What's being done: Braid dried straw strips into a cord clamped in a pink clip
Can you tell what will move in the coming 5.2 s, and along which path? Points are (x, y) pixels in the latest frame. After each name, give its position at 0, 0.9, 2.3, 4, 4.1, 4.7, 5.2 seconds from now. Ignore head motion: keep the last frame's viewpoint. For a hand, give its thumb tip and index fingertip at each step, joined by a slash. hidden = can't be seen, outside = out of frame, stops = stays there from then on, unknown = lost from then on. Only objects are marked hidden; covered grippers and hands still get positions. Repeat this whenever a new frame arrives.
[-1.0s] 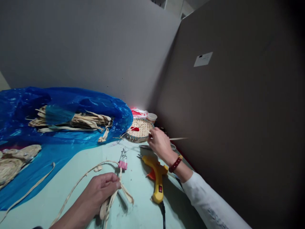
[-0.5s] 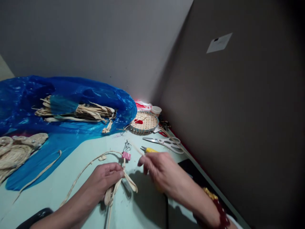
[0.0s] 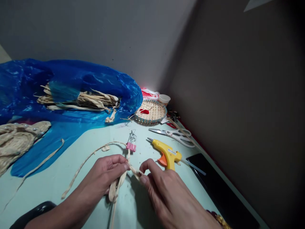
right hand: (143, 178)/(144, 185) (149, 186)/(147, 192) (134, 171)/(131, 175) (131, 169)/(130, 177) (132, 168)/(131, 176) (142, 174)/(138, 182) (141, 180)/(135, 186)

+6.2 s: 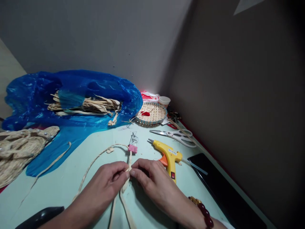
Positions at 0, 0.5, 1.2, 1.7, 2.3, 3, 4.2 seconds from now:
left hand: (133, 172)/(129, 184) (127, 173)/(126, 188) (120, 188)/(131, 185) (134, 192)/(135, 195) (137, 170)/(133, 179) (135, 172)/(128, 180) (135, 176)/(132, 173)
right hand: (133, 169)/(131, 178) (135, 170)/(135, 179) (136, 172)/(131, 180) (131, 174)/(132, 177) (139, 176)/(136, 185) (141, 173)/(141, 187) (129, 176)/(129, 175)

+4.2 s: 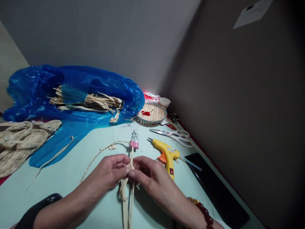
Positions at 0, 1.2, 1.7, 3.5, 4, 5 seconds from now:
left hand: (137, 169)/(133, 167) (132, 170)/(128, 184) (127, 188)/(136, 177) (138, 169)/(131, 179) (137, 173)/(133, 182) (134, 177)/(129, 191)
right hand: (132, 169)/(131, 168) (136, 169)/(134, 178) (133, 171)/(131, 177) (138, 190)/(130, 186) (134, 170)/(133, 187) (137, 172)/(133, 180)

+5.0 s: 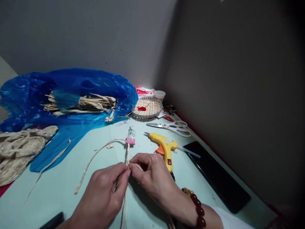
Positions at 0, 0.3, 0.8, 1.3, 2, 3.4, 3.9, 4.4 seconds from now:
left hand: (130, 171)/(126, 185) (129, 189)/(136, 185) (136, 160)/(133, 171) (134, 163)/(124, 176) (130, 165)/(124, 178) (133, 170)/(126, 179) unknown
right hand: (134, 166)/(130, 174) (130, 167)/(127, 175) (134, 165)/(129, 179) (136, 167)/(139, 177) (133, 165)/(133, 178) (138, 171)/(136, 183) (194, 123)/(188, 121) (197, 126)/(191, 130)

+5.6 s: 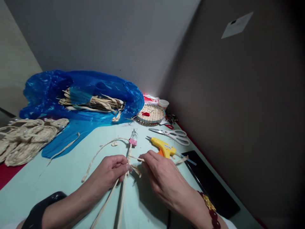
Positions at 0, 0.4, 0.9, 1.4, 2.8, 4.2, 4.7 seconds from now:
dried straw strip: (160, 163) (163, 167) (164, 168) (166, 168) (174, 183) (173, 193) (176, 197)
left hand: (136, 165)/(127, 172) (135, 163)/(128, 172) (136, 164)/(130, 171) (135, 164)/(129, 173) (132, 166)/(125, 178) (127, 167)/(122, 180) (123, 171)/(123, 182)
right hand: (147, 166)/(142, 170) (145, 174)/(143, 179) (142, 172)/(139, 177) (143, 171)/(140, 169) (138, 170)/(138, 180) (134, 170)/(133, 178) (133, 170)/(134, 180)

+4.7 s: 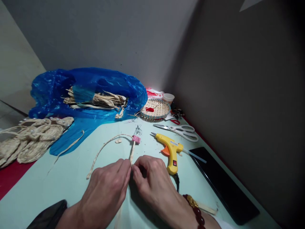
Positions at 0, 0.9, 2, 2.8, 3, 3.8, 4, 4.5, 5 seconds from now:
dried straw strip: (183, 198) hidden (183, 190) (184, 189) (184, 189) (169, 185) (175, 212) (147, 214) hidden
right hand: (137, 168)/(138, 179) (135, 169)/(132, 179) (143, 172)/(140, 179) (140, 169)/(140, 178) (143, 172)/(141, 178) (130, 189)/(126, 183) (130, 205)/(125, 192) (126, 170)/(131, 178) (134, 167)/(135, 177)

